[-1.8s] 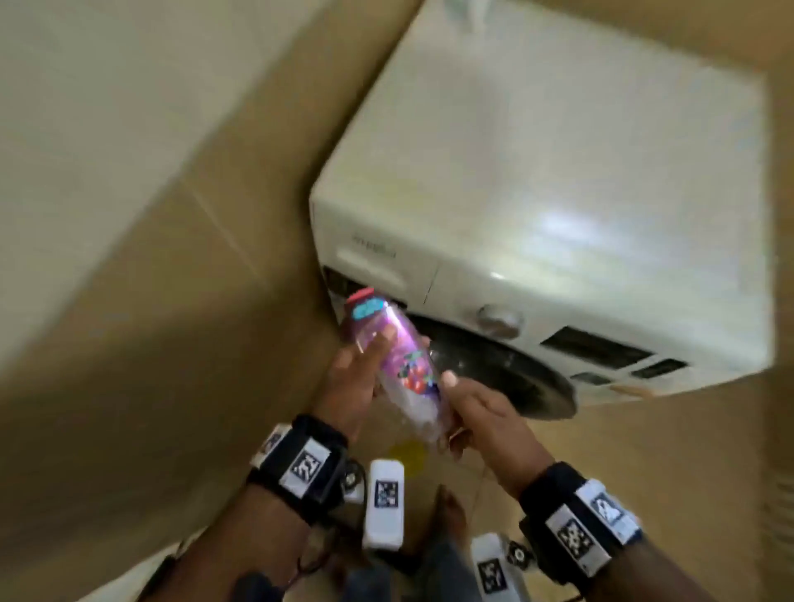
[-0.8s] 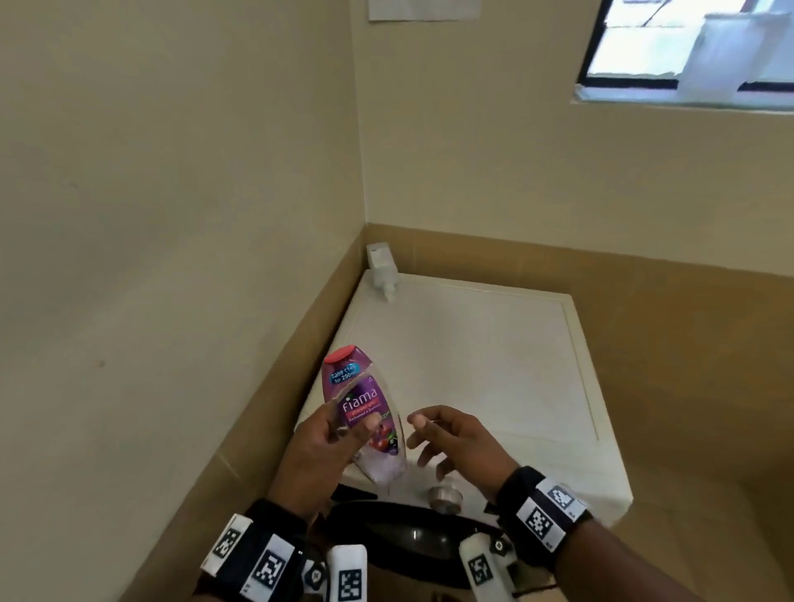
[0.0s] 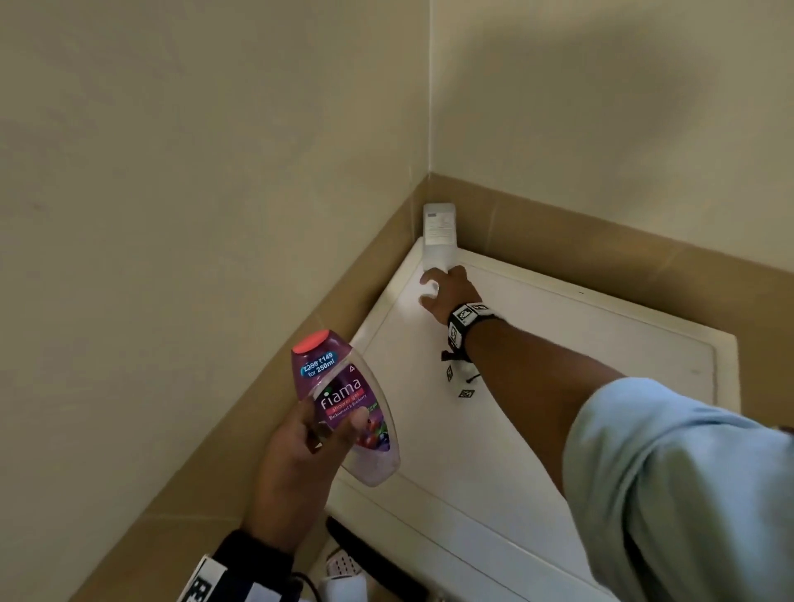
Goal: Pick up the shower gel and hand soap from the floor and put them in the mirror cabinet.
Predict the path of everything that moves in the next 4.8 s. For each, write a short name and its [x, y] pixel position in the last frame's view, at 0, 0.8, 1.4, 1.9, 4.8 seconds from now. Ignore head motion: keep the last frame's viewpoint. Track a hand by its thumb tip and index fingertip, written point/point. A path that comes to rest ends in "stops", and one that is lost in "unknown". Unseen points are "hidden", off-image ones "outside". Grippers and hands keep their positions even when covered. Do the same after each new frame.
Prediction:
purple Fiama shower gel bottle: [345, 406] [341, 427] [278, 541] outside hidden
clear hand soap pump bottle with blue label: [439, 240] [473, 325] [496, 409] hidden hidden
left hand: [362, 416]/[358, 404] [356, 442]/[354, 421] [302, 567]/[304, 512] outside unknown
right hand: [421, 299]/[424, 281] [458, 310]/[482, 278] [552, 391]/[473, 382] unknown

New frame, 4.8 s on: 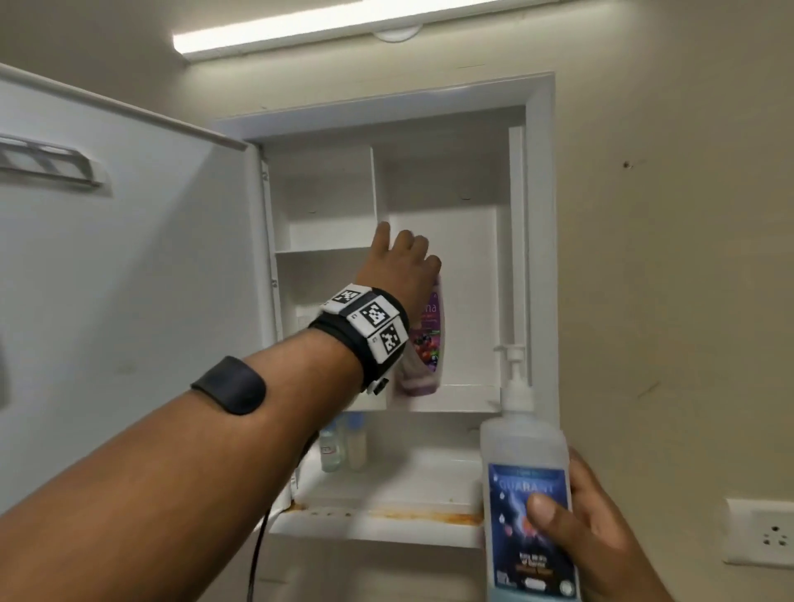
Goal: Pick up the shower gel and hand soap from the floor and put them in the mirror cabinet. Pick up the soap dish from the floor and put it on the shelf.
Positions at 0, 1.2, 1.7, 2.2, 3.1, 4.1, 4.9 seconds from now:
clear hand soap pump bottle with blue label: [527, 496] [451, 312] [455, 328] [472, 334] [475, 345] hidden hidden
left hand: [420, 297]/[428, 260] [426, 288]/[438, 269] [428, 295]/[445, 278] [436, 332]/[452, 272] [361, 513]/[354, 449] unknown
right hand: [518, 551]/[510, 443] [448, 341]/[458, 305] [468, 386]/[464, 318] [483, 429]/[477, 376] [459, 543]/[433, 526] unknown

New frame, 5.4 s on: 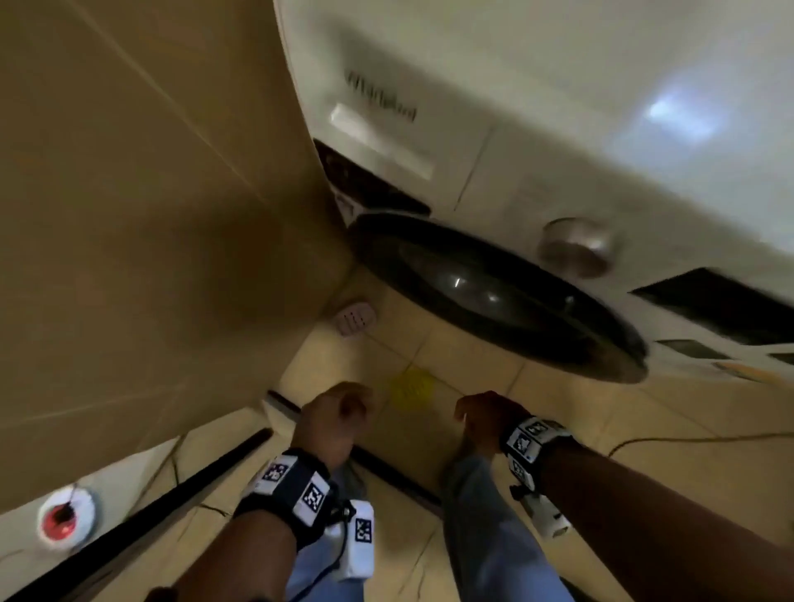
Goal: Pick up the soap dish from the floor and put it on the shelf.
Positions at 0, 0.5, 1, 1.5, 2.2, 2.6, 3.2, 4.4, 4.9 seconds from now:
yellow oval soap dish: [412, 387] [401, 389] [409, 385] [362, 369] [338, 376] [323, 381] [397, 291] hidden hidden
pink rectangular soap dish: [355, 318] [355, 318] [355, 318] [355, 318] [369, 330] [380, 339] outside hidden hidden
left hand: [360, 408]/[376, 403] [348, 379]/[355, 378] [367, 394]/[372, 394] [356, 376]/[362, 385] unknown
right hand: [473, 422]/[454, 416] [421, 403]/[396, 375] [413, 403]/[402, 366] [363, 382]/[366, 350] unknown

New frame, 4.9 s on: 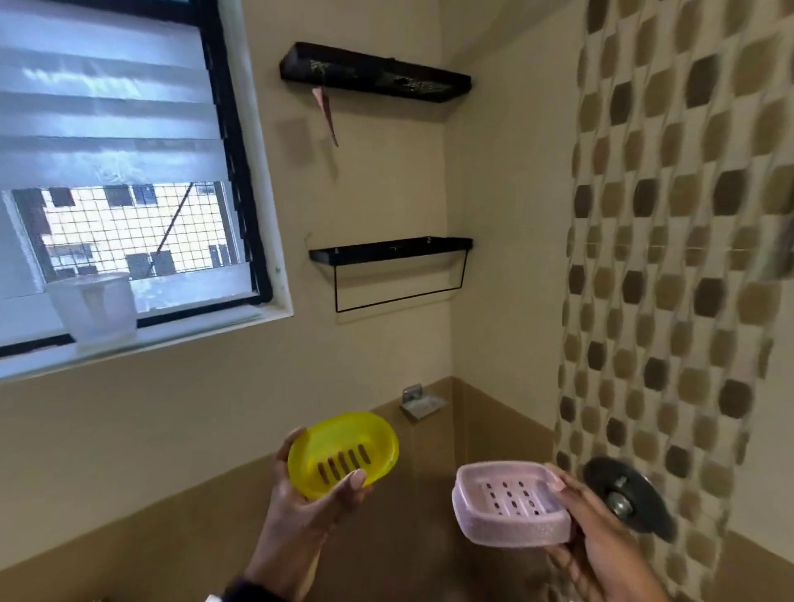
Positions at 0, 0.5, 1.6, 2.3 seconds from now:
yellow oval soap dish: [342, 456] [388, 299] [363, 240] [368, 244]
pink rectangular soap dish: [511, 503] [470, 283] [417, 238] [406, 244]
left hand: [356, 490]/[313, 434] [410, 325]/[359, 285] [364, 229]/[344, 250] [357, 232]/[346, 241]
right hand: [541, 488]/[536, 472] [498, 275]/[487, 271] [433, 221]/[434, 223] [430, 222]/[431, 235]

